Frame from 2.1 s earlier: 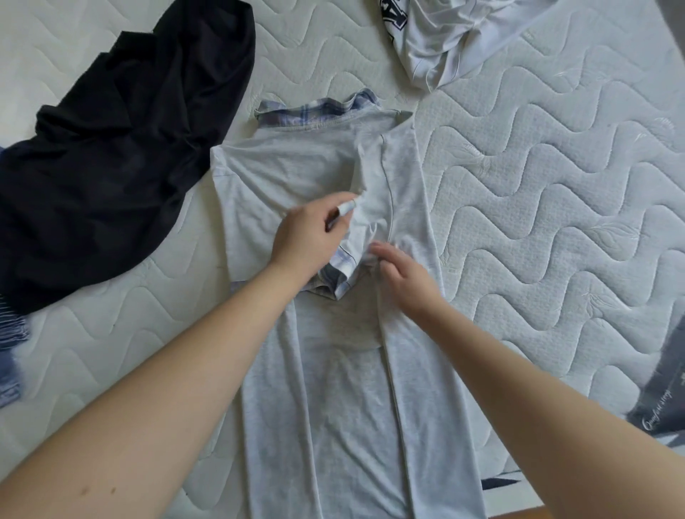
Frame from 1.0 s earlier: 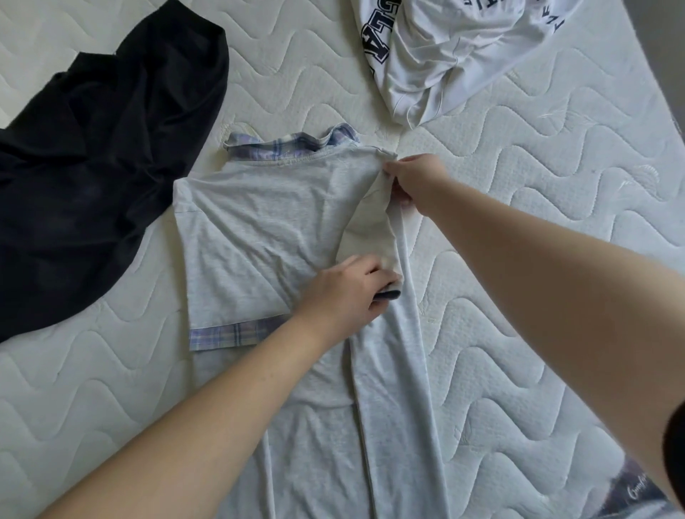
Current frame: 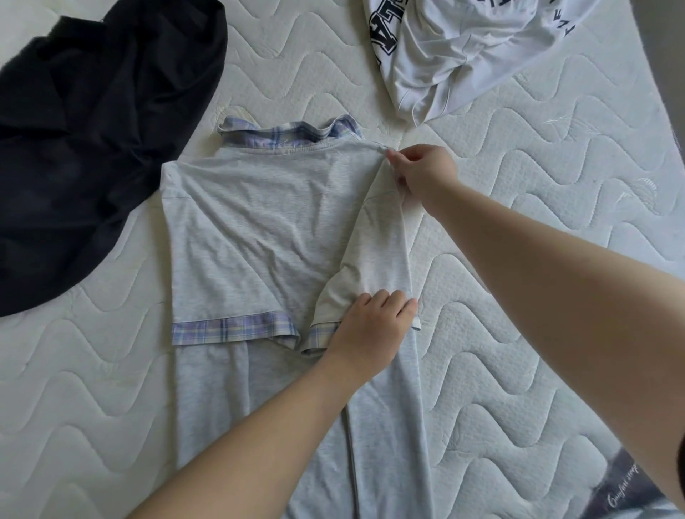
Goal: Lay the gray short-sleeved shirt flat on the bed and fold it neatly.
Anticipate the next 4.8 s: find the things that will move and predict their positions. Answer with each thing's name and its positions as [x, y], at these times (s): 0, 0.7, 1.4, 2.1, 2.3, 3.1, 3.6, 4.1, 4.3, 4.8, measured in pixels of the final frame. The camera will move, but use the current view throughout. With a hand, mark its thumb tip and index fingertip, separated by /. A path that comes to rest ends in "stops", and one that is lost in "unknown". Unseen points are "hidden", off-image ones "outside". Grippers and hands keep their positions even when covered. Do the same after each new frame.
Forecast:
gray short-sleeved shirt with plaid collar: [294, 345] [292, 348] [295, 339] [303, 334] stops
left hand: [396, 326]/[413, 305] [383, 330]/[397, 313] [351, 305]/[328, 259] [164, 161]/[170, 175] [179, 165]/[180, 169] [197, 161]/[194, 162] [188, 155]/[194, 160] [169, 167]/[198, 173] [169, 170]/[201, 179] [178, 163]/[187, 168]
right hand: [388, 147]/[392, 160] [385, 152]/[403, 162] [354, 229]/[364, 191] [390, 151]/[396, 160] [382, 156]/[394, 162] [227, 237]/[234, 233] [231, 254]/[242, 259] [223, 253]/[244, 256] [222, 253]/[243, 257] [234, 259]/[248, 263]

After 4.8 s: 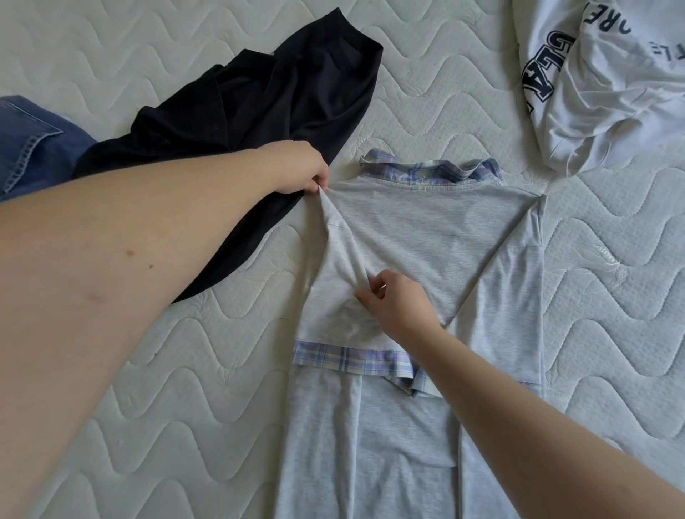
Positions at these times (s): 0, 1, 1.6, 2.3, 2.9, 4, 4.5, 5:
left hand: [316, 186]/[321, 191] [315, 180]/[318, 177] [340, 250]/[326, 258] [310, 218]/[302, 212] [330, 203]/[334, 203] [353, 186]/[347, 183] [332, 159]/[337, 170] [324, 214]/[319, 215]
right hand: [359, 288]/[370, 293] [361, 318]/[387, 312] [358, 341]/[388, 330] [372, 305]/[384, 287] [371, 272]/[373, 262] stops

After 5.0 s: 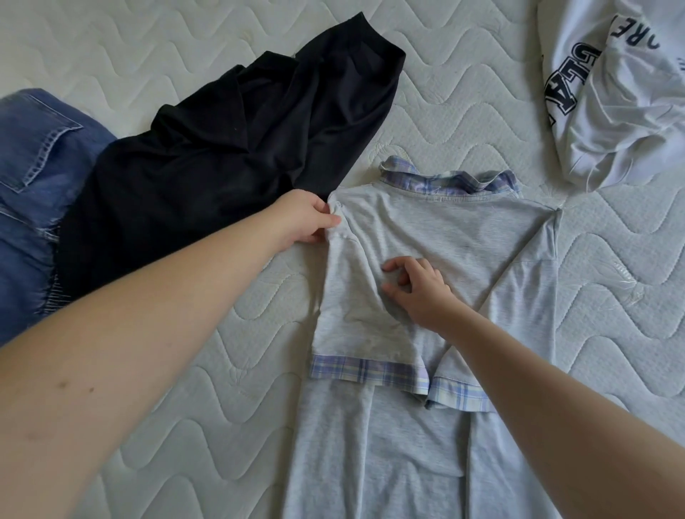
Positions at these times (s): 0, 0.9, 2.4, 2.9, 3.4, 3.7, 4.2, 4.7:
gray short-sleeved shirt with plaid collar: [426, 383] [426, 383] [430, 391] [433, 390] [434, 391] [433, 391] [430, 382] [423, 402]
left hand: [340, 219]/[334, 221] [350, 209]/[342, 194] [320, 198]/[329, 207] [323, 192]/[330, 197] [338, 213]/[326, 194] [340, 208]/[324, 198] [335, 190]/[321, 186] [409, 395]/[410, 354]
right hand: [382, 282]/[383, 268] [380, 284]/[383, 267] [387, 346]/[415, 356] [387, 360]/[413, 350] [349, 355]/[346, 347] [343, 358]/[342, 347] [357, 374]/[356, 331] [434, 394]/[448, 354]

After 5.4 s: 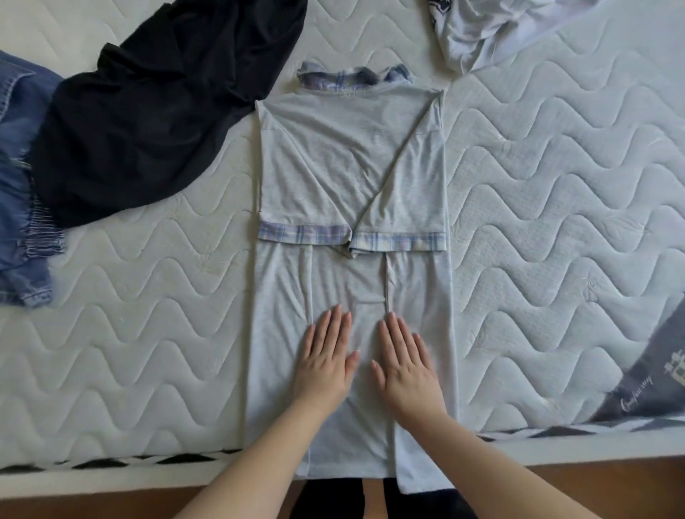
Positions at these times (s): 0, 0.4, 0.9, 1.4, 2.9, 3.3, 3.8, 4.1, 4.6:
gray short-sleeved shirt with plaid collar: [352, 262] [352, 262] [351, 274] [350, 282] [351, 279] [348, 282] [338, 311] [332, 382] [342, 460]
left hand: [356, 350]/[344, 318] [323, 422]/[310, 381] [291, 489]/[297, 460] [296, 478]/[300, 470] [246, 474]/[276, 448] [255, 473]/[271, 470] outside outside outside
right hand: [376, 359]/[387, 325] [375, 421]/[381, 383] [442, 447]/[462, 439] [408, 480]/[415, 483] [427, 456]/[426, 454] [418, 467]/[412, 462] outside outside outside

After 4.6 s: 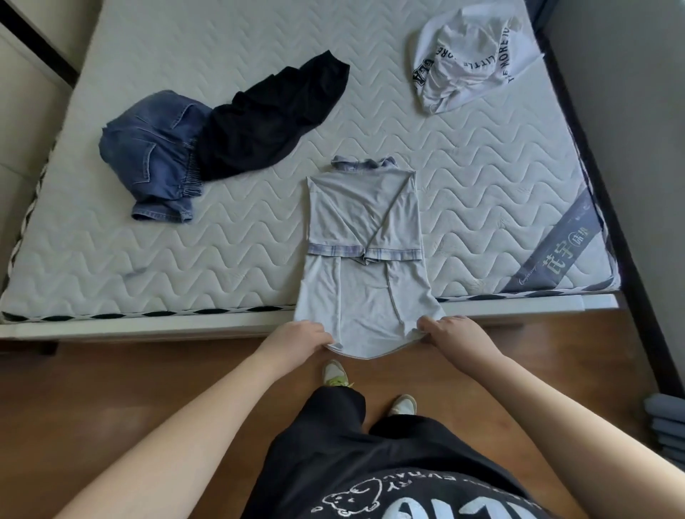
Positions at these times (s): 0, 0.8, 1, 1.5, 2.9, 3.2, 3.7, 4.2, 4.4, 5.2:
gray short-sleeved shirt with plaid collar: [365, 257] [357, 200] [359, 194] [361, 205] [366, 93] [372, 93] [370, 175] stops
left hand: [319, 342]/[331, 339] [324, 205]/[335, 206] [326, 179]/[335, 179] [328, 162]/[331, 162] [319, 82]/[319, 74] [315, 109]/[322, 104] [328, 233]/[332, 225] [332, 186]/[330, 186] [345, 200]/[350, 190] [360, 209]/[365, 204]
right hand: [430, 331]/[423, 324] [401, 199]/[400, 198] [396, 175]/[396, 176] [392, 159]/[391, 161] [419, 78]/[422, 70] [432, 105]/[428, 96] [423, 238]/[411, 221] [391, 203]/[398, 195] [396, 192]/[395, 192] [380, 209]/[370, 205]

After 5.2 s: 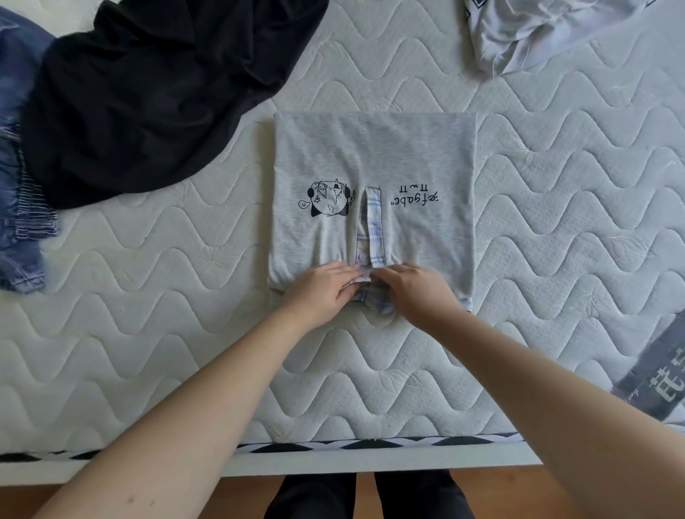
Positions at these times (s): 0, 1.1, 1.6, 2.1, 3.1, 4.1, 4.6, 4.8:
left hand: [353, 282]/[362, 265] [358, 262]/[348, 261] [325, 273]/[322, 274] [316, 272]/[317, 269] [315, 262]/[300, 257] [328, 323]/[334, 304] [304, 283]/[321, 273] [302, 270]/[319, 259]
right hand: [390, 283]/[371, 269] [363, 266]/[363, 261] [350, 268]/[354, 265] [354, 236]/[357, 232] [435, 260]/[441, 253] [408, 327]/[405, 298] [435, 283]/[425, 273] [438, 273]/[427, 265]

